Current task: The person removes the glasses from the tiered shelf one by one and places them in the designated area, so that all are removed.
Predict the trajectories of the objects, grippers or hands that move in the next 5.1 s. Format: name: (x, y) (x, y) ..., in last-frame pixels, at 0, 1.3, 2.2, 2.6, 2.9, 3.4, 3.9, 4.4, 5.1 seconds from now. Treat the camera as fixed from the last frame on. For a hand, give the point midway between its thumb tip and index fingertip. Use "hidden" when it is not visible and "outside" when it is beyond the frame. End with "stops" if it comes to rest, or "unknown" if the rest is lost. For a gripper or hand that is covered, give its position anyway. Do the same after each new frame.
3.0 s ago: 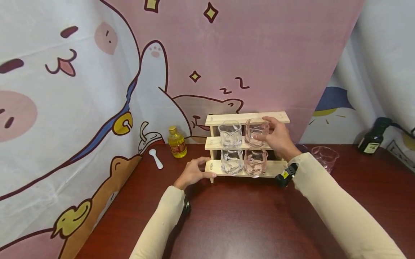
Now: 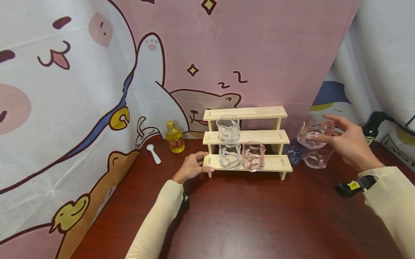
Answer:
pink glass tumbler: (315, 133) (352, 139) (360, 150) (356, 157) (353, 159) (349, 162) stops
right hand: (323, 123) (366, 130) (371, 143) (366, 150) (363, 152) (358, 154) stops

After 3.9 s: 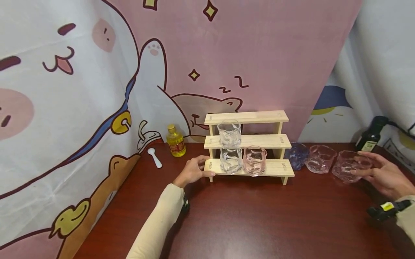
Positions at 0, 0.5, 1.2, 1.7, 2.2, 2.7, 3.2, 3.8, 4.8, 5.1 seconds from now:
right hand: (361, 160) (360, 161) (359, 160) (365, 162) (365, 161) (367, 160) (361, 149) (296, 135) (242, 126) (237, 126)

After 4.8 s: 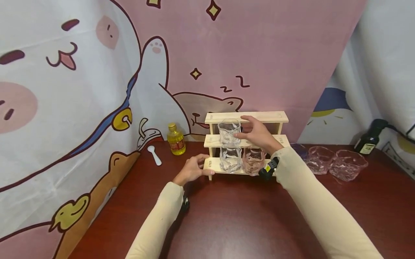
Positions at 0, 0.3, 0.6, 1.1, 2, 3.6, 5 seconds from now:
clear glass tumbler: (230, 133) (230, 133) (229, 133) (230, 134) (230, 132) (239, 128) (274, 141)
right hand: (242, 125) (237, 126) (235, 125) (234, 125) (235, 125) (244, 121) (279, 131)

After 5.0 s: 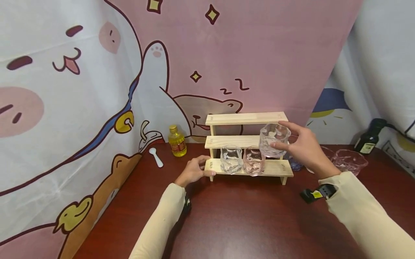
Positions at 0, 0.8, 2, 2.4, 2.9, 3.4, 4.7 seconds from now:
clear glass tumbler: (274, 140) (295, 151) (313, 163) (311, 169) (310, 173) (307, 176) (306, 177)
right hand: (278, 131) (301, 143) (319, 155) (318, 161) (316, 166) (313, 170) (311, 172)

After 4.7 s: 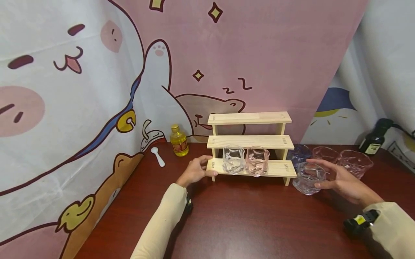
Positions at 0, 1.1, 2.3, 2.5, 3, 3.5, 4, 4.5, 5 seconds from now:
right hand: (315, 173) (314, 172) (317, 168) (308, 164) (275, 158) (265, 157) (260, 155) (259, 154) (262, 153)

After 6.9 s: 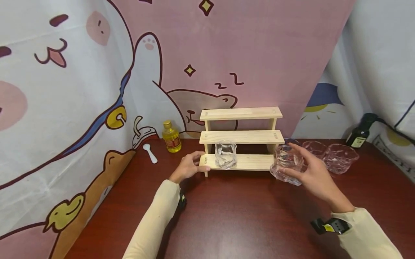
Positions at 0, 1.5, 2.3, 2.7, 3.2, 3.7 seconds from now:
pink glass tumbler: (287, 165) (335, 167) (331, 172) (328, 173) stops
right hand: (289, 155) (341, 159) (334, 166) (330, 166) stops

